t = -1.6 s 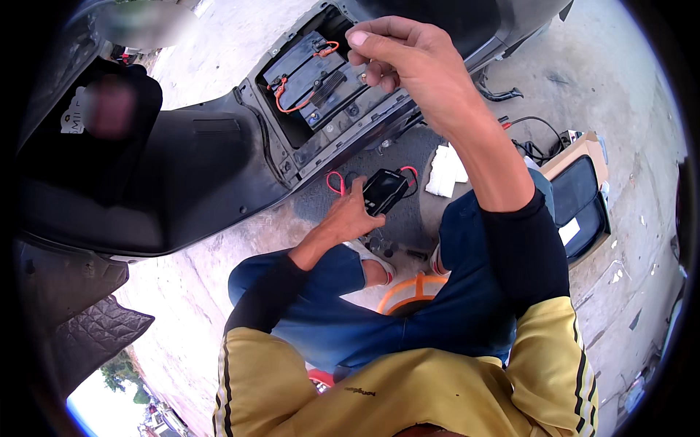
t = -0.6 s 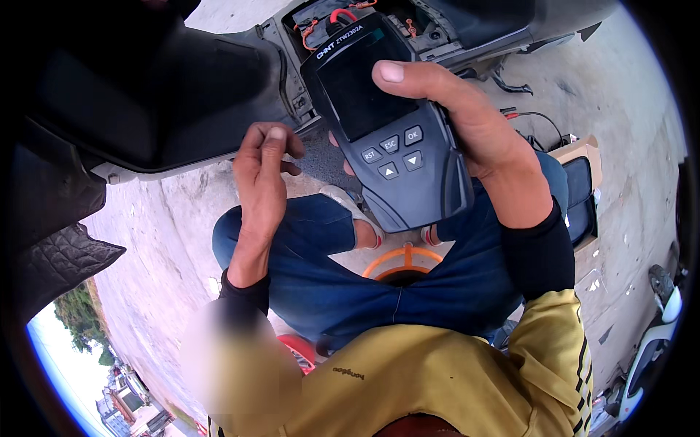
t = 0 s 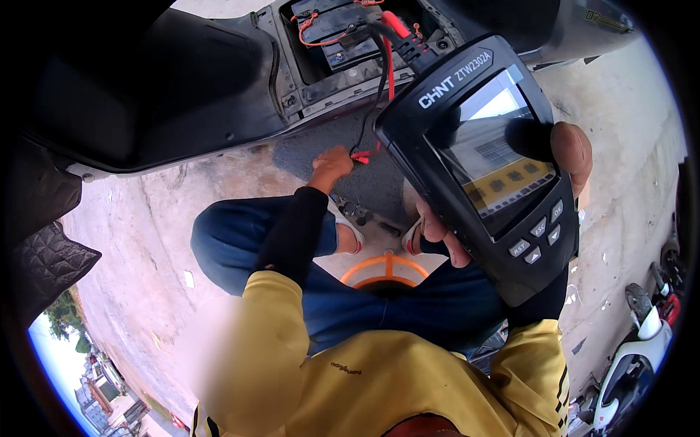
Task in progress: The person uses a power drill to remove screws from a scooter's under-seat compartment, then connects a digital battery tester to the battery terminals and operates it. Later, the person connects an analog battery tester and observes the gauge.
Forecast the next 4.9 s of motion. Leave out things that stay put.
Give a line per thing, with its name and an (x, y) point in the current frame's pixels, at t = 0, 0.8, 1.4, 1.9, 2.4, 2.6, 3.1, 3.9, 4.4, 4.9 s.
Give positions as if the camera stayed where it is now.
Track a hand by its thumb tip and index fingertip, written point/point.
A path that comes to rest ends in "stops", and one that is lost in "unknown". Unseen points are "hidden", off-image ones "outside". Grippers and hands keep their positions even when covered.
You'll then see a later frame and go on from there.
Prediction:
black digital battery tester: (487, 169) (534, 137) (561, 103) (549, 89) (543, 75) (546, 74) (552, 74) (552, 98) (528, 77) (475, 62)
red tester clamp: (360, 158) (362, 138) (365, 108) (395, 34) (401, 18) (406, 19) (411, 18) (411, 12) stops
black tester clamp: hidden hidden (508, 168) hidden hidden hidden hidden hidden (425, 172) (310, 42)
left hand: (345, 160)/(341, 157) (372, 171)/(372, 164) (356, 90)/(358, 90) (375, 35)/(374, 22) (393, 20)/(397, 15) (397, 24)/(402, 19) (402, 34)/(403, 15) (434, 161)/(432, 151) (423, 179)/(421, 168) (315, 60)/(307, 29)
right hand: (521, 113)/(445, 138) (592, 91)/(489, 68) (611, 76)/(525, 18) (595, 58)/(511, 8) (584, 45)/(508, 4) (587, 45)/(511, 3) (593, 46)/(531, 4) (604, 54)/(567, 27) (575, 33)/outside (526, 10)/(435, 8)

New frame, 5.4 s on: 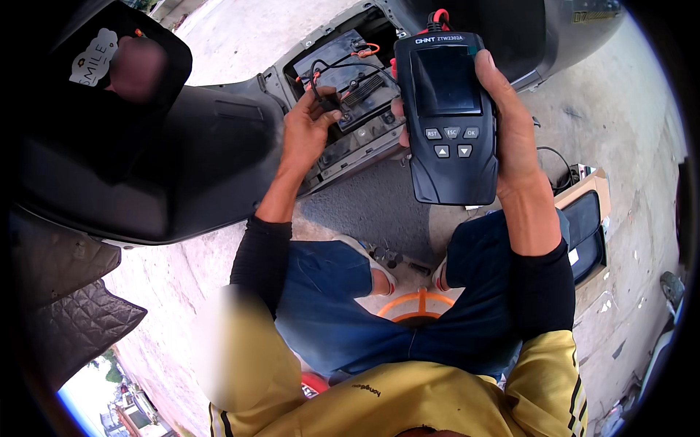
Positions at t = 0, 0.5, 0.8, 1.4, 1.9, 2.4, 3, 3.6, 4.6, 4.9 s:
black digital battery tester: (447, 118) (442, 122) (425, 123) (385, 120) (360, 111) (351, 107) (348, 105) (348, 109) (359, 115) (361, 116)
left hand: (338, 114)/(334, 90) (342, 121)/(338, 90) (335, 129)/(322, 91) (357, 141)/(361, 121) (336, 133)/(335, 111) (331, 131)/(329, 105) (328, 132)/(328, 105) (333, 131)/(346, 105) (341, 133)/(357, 118) (343, 133)/(359, 120)
right hand: (487, 53)/(409, 65) (477, 54)/(405, 70) (461, 57)/(399, 76) (419, 68)/(383, 81) (375, 111)/(365, 90) (378, 137)/(365, 93) (372, 137)/(366, 88) (367, 143)/(373, 98) (368, 138)/(382, 101) (371, 132)/(383, 102)

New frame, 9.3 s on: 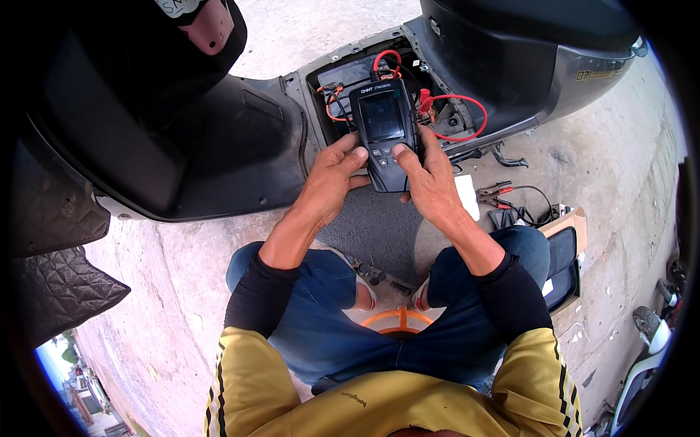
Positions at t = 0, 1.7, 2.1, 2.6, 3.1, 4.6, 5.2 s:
right hand: (399, 145)/(403, 130) (398, 144)/(402, 131) (399, 145)/(405, 128) (390, 156)/(404, 129) (388, 159)/(403, 128) stops

